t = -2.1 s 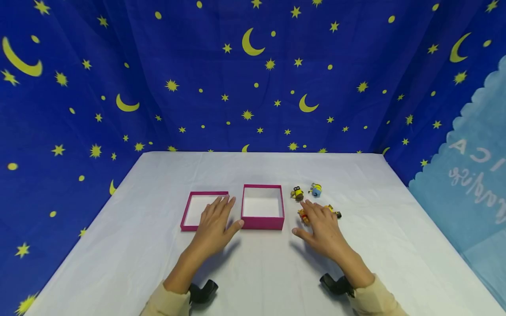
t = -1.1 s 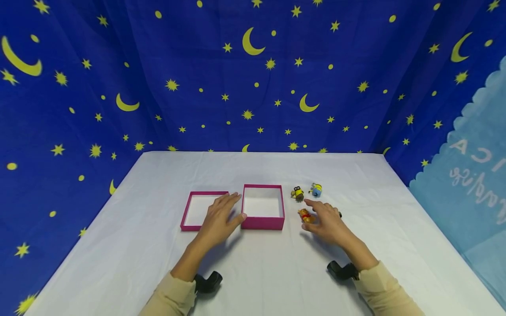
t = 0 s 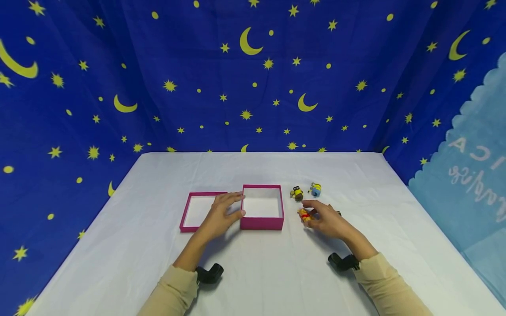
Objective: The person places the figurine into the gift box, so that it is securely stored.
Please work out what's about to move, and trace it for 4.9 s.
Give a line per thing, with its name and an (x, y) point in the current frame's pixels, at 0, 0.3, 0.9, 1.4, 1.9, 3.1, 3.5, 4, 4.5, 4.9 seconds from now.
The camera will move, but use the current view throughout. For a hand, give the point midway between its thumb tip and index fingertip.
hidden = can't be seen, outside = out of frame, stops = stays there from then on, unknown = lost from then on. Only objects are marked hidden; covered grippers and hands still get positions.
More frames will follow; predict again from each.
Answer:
Winnie the Pooh figurine with red shirt: (304, 216) (304, 216) (303, 217) (303, 217) (302, 217) (283, 202) (273, 201) (263, 203) (255, 204) (253, 205)
right hand: (302, 213) (302, 213) (301, 215) (301, 217) (300, 217) (281, 202) (271, 202) (260, 203) (252, 204) (249, 206)

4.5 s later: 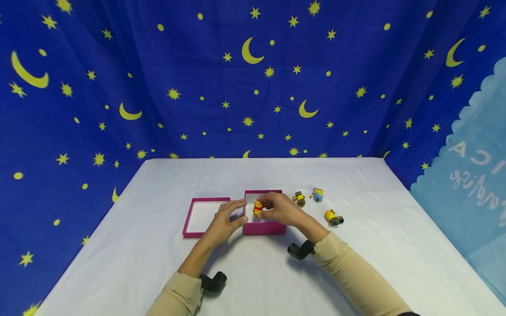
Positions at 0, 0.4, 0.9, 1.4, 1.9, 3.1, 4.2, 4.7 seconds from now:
Winnie the Pooh figurine with red shirt: (258, 209) (255, 210) (254, 212) (253, 214) (253, 216) stops
right hand: (254, 209) (252, 210) (251, 212) (251, 216) (250, 219) (250, 220) (258, 206) (270, 198)

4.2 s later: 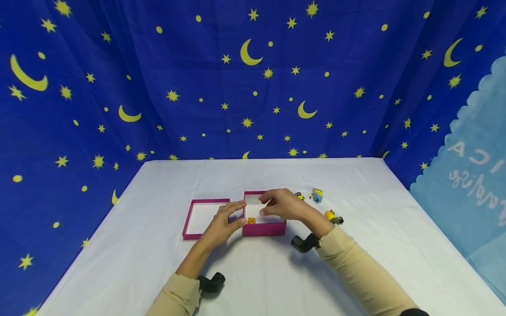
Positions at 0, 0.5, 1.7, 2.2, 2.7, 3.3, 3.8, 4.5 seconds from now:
right hand: (258, 207) (269, 199) (295, 189) (296, 195) (296, 198) (296, 198) (297, 199) (294, 195)

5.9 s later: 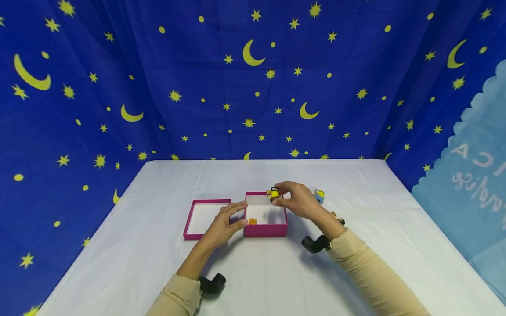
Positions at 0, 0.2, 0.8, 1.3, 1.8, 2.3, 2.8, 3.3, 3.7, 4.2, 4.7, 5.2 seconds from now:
yellow and brown minion figurine with dark goggles: (274, 195) (268, 197) (261, 201) (258, 202) (256, 204) (256, 207) (255, 209) stops
right hand: (271, 194) (265, 196) (259, 200) (255, 202) (254, 205) (253, 207) (253, 210) (252, 209) (252, 208) (252, 208) (256, 204) (267, 195)

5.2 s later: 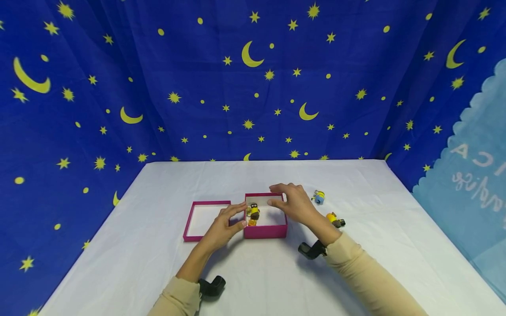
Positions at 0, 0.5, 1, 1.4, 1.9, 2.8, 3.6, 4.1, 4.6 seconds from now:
yellow minion figurine with dark brown base: (334, 219) (334, 219) (334, 219) (334, 219) (334, 219) (334, 221) (328, 220) (327, 219) (320, 212)
right hand: (267, 196) (287, 194) (304, 194) (317, 197) (329, 207) (333, 217) (327, 216) (324, 215) (318, 209)

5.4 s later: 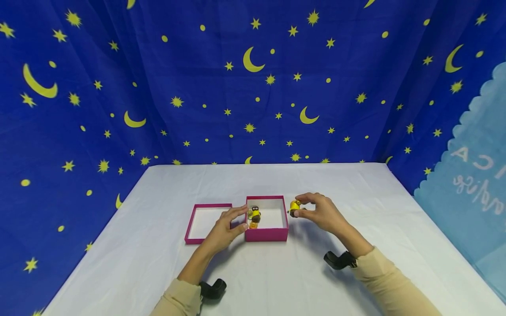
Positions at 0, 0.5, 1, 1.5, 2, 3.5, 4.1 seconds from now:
yellow minion figurine with dark brown base: (295, 208) (283, 208) (277, 212) (272, 216) (271, 221) (272, 225) (273, 225)
right hand: (292, 206) (280, 206) (274, 210) (270, 215) (268, 220) (271, 226) (270, 225)

